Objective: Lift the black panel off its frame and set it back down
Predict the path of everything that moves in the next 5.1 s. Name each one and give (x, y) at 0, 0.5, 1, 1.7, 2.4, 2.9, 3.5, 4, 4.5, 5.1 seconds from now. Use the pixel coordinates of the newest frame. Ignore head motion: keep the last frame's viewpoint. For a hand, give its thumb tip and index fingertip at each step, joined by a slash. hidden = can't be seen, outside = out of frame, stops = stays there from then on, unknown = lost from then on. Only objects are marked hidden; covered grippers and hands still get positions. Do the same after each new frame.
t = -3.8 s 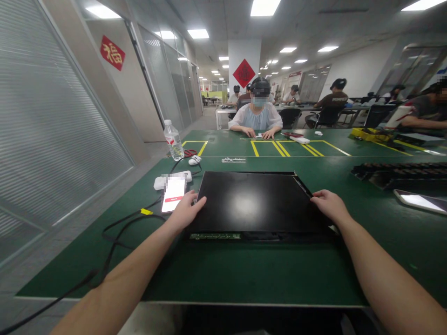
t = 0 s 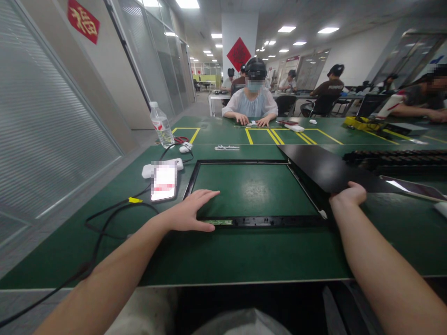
black flat panel: hidden (330, 168) (330, 167) (328, 167) (300, 160) (261, 178) (245, 181) (237, 176) (239, 177) (244, 183)
left hand: (214, 230)/(220, 192) (214, 229)/(220, 196) (214, 229)/(220, 195) (215, 222)/(220, 198) (191, 174)/(197, 173) (194, 184)/(199, 176) (189, 179)/(193, 173) (183, 173)/(184, 166) (187, 176)/(185, 169) (195, 182)/(191, 176)

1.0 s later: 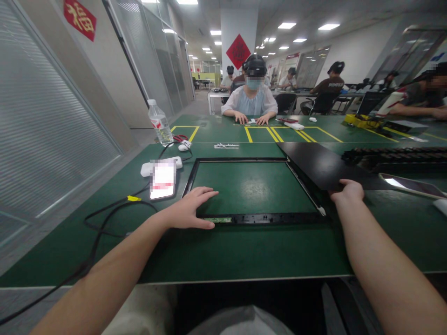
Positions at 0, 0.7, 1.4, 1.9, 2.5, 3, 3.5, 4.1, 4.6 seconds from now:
black flat panel: (330, 165) (328, 164) (300, 157) (261, 175) (244, 179) (237, 174) (238, 174) (243, 181) (242, 181)
left hand: (214, 227)/(219, 193) (215, 219)/(220, 196) (190, 172)/(196, 171) (193, 181)/(198, 174) (188, 177)/(192, 171) (182, 171)/(183, 164) (186, 173)/(184, 166) (194, 180)/(190, 173) (195, 180)/(193, 175)
right hand: (335, 182)/(346, 179) (333, 179)/(342, 175) (339, 168)/(341, 163) (317, 170)/(313, 166) (300, 180)/(295, 174) (300, 180)/(294, 174) (304, 178)/(301, 169) (308, 179)/(303, 172) (307, 180)/(303, 174)

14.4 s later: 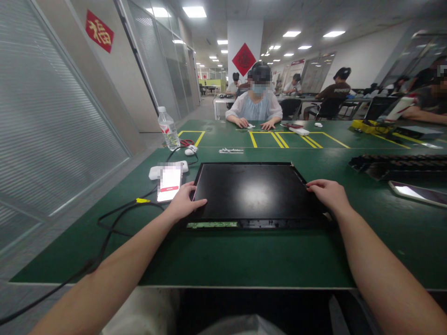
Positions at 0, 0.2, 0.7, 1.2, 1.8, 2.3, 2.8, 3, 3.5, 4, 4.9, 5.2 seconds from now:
left hand: (206, 200)/(199, 191) (206, 200)/(200, 192) (205, 201)/(199, 192) (206, 201)/(199, 191) (208, 203)/(206, 188) (215, 214)/(219, 200) (216, 217)/(220, 201) (216, 216)/(218, 199) (210, 204)/(207, 189) (207, 200)/(203, 186) (200, 190)/(199, 173) (199, 188)/(198, 177)

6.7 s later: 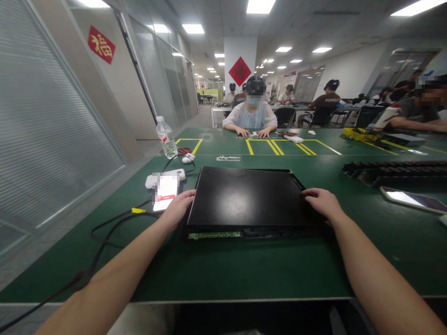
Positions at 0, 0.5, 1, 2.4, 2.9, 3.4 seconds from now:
black flat panel: (248, 196) (249, 196) (249, 193) (258, 183) (286, 178) (325, 175)
left hand: (199, 198)/(204, 193) (197, 196)/(202, 191) (204, 198)/(206, 185) (194, 193)/(200, 181) (203, 198)/(206, 195) (208, 212)/(210, 202)
right hand: (307, 198)/(301, 194) (306, 198)/(301, 194) (305, 197)/(301, 193) (322, 177)/(307, 184) (331, 182)/(329, 178) (345, 187)/(359, 188)

